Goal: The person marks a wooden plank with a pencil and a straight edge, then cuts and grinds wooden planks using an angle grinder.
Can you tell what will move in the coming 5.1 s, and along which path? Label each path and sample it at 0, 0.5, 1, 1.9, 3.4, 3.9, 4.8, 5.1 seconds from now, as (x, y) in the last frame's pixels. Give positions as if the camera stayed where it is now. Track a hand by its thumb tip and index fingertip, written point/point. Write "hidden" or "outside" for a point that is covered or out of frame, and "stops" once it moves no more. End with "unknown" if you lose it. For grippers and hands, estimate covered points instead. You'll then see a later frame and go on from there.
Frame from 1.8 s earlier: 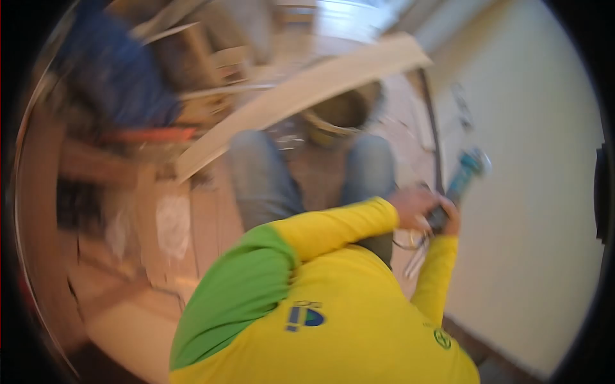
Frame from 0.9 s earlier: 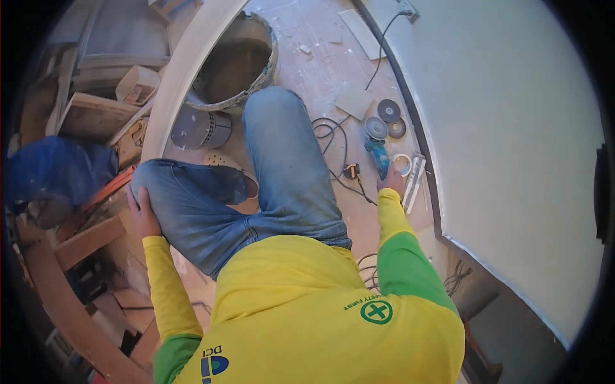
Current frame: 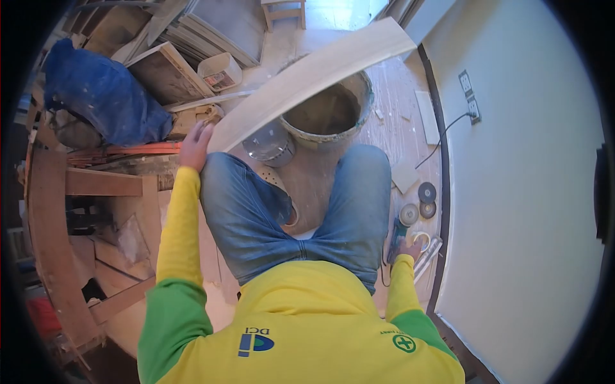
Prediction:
long pale wooden plank: (303, 79) (291, 92) (287, 83) (283, 73) (353, 59) (373, 46) outside (306, 50)
left hand: (210, 128)/(203, 121) (267, 86)/(259, 93) (259, 78)/(258, 87) (268, 44)/(250, 59) (411, 180)/(405, 149) outside unknown
right hand: (402, 237)/(422, 234) (361, 178)/(395, 163) (359, 177)/(388, 162) outside (463, 226)/(472, 236) unknown

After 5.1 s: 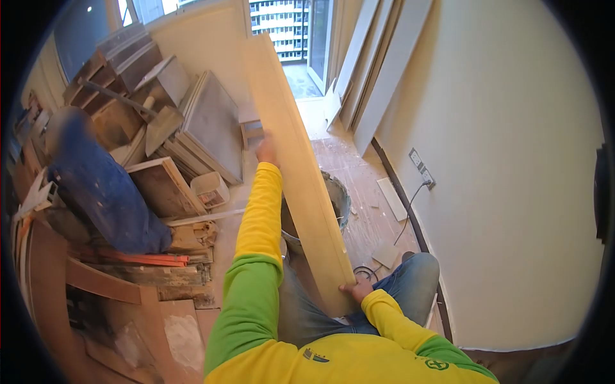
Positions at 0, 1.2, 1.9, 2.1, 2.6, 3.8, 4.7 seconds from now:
long pale wooden plank: (298, 173) (313, 205) (315, 214) (313, 212) (322, 212) (323, 214) (366, 214)
left hand: (266, 128)/(273, 134) (278, 159)/(267, 156) (313, 241)/(303, 238) (311, 242)/(307, 238) (322, 235)/(309, 229) (316, 213)/(318, 212) (360, 204)/(360, 198)
right hand: (340, 287)/(343, 281) (340, 281)/(341, 282) (340, 277)/(348, 280) (338, 277)/(347, 278) (353, 262)/(356, 262) (363, 265)/(369, 269) (409, 249)/(407, 258)

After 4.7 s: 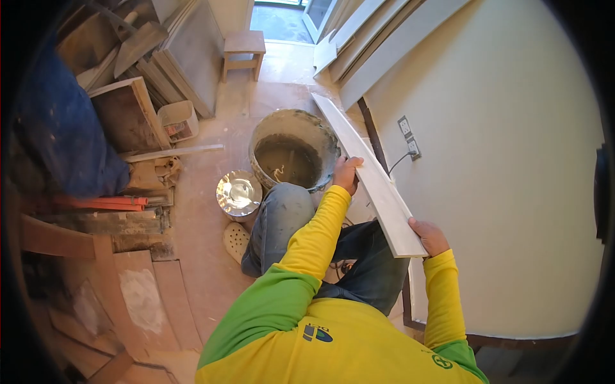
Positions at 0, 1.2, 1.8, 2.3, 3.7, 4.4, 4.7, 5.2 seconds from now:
long pale wooden plank: (367, 171) (369, 141) (363, 134) (371, 137) (386, 136) (377, 129) (385, 134) (386, 135)
metal paint can: (239, 195) (239, 192) (169, 225) (124, 170) (140, 164) stops
thin white straight-edge strip: (175, 152) (175, 152) (175, 152) (175, 152) (186, 146) (169, 150) stops
left hand: (360, 158)/(358, 152) (227, 211)/(222, 208) (159, 251)/(162, 251) (115, 184)/(109, 188) (241, 137)/(238, 136) (197, 161)/(190, 152) (210, 148)/(198, 145) (264, 125)/(251, 128)
right hand: (413, 216)/(405, 225) (466, 170)/(446, 168) (465, 171)/(446, 169) (465, 175)/(442, 175) (470, 189)/(452, 187) (477, 191)/(456, 185) (470, 186)/(455, 186) (470, 187)/(455, 185)

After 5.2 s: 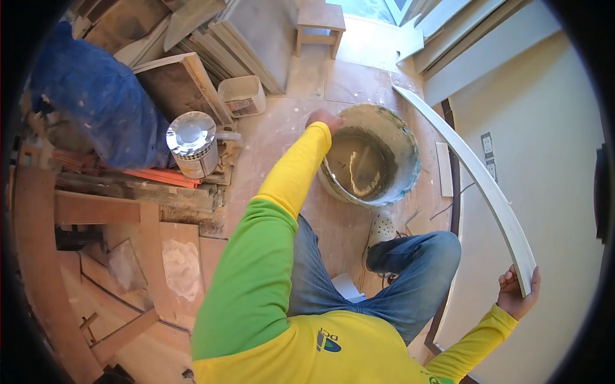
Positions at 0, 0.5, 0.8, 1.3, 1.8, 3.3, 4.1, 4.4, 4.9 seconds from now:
long pale wooden plank: (479, 173) (484, 185) (486, 194) (463, 208) (407, 204) (365, 182) (352, 190) (357, 186) (357, 186)
cement-stained bucket: (368, 156) (303, 120) (280, 113) (286, 116) (277, 119) stops
black power cord: (447, 206) (447, 206) (447, 206) (447, 206) (447, 206) (447, 206) (447, 206) (447, 206) (412, 236)
left hand: (342, 119)/(326, 119) (264, 104)/(247, 114) (242, 108)/(234, 122) (278, 159)/(268, 147) (360, 188)/(358, 184) (357, 187)/(349, 184) (234, 228)/(227, 218) (227, 230)/(223, 221) (210, 250)/(210, 246)
right hand: (538, 267)/(526, 258) (533, 270)/(521, 259) (528, 276)/(517, 263) (485, 295)/(479, 284) (403, 299)/(398, 296) (371, 295)/(368, 300) (349, 290)/(345, 294) (384, 257)/(392, 262) (393, 234)/(394, 242)

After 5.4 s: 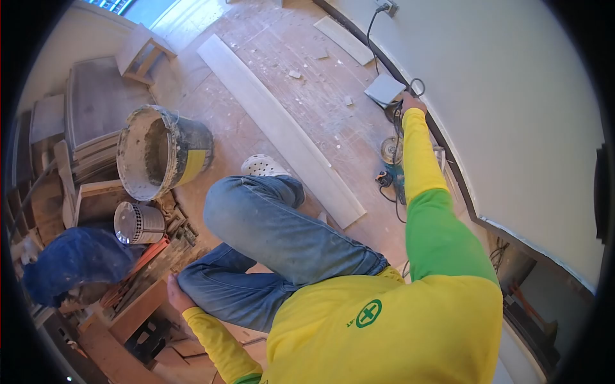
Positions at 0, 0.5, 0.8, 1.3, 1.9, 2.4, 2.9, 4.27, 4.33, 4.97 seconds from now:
black power cord: (406, 100) (396, 111) (375, 124) (357, 123) (357, 123) (357, 123) (357, 123) (357, 123) (357, 123) (361, 114)
small square tile offcut: (384, 90) (384, 95) (384, 95) (381, 92) (384, 90) (374, 87) (376, 85) (363, 78) stops
right hand: (404, 91)/(402, 101) (397, 107)/(399, 114) (403, 102)/(412, 105) (378, 93)/(375, 103) (387, 89)/(384, 97) (383, 84)/(380, 96) (379, 84)/(379, 90) (374, 111)/(375, 117) (374, 113)/(375, 119) (379, 109)/(379, 114)

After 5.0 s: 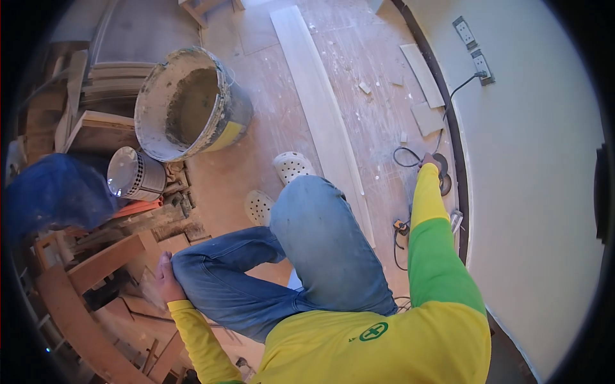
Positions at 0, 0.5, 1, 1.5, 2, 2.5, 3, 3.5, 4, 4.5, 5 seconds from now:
teal angle grinder: (420, 228) (420, 228) (420, 228) (420, 228) (420, 228) (420, 224) (428, 230) (458, 276) (404, 288) (395, 267) (397, 273)
black power cord: (413, 157) (480, 179) (426, 167) (427, 171) (440, 187) (429, 172) (429, 172) (429, 172) (485, 192) (442, 229) (419, 270)
left hand: (163, 258)/(166, 252) (161, 258)/(166, 251) (158, 259)/(165, 251) (157, 260)/(163, 252) (157, 259)/(163, 252) (159, 258)/(162, 252) (164, 271)/(156, 260) (459, 278)/(460, 239) (438, 264)/(437, 226) (424, 248)/(420, 204) (425, 253)/(420, 210)
right hand: (426, 157)/(424, 162) (478, 179)/(481, 180) (427, 227)/(436, 225) (411, 209)/(410, 212) (436, 234)/(441, 230) (408, 233)/(423, 226) (420, 236)/(423, 231) (441, 272)/(451, 244) (488, 255)/(490, 241) (434, 271)/(435, 268) (402, 278)/(386, 264)

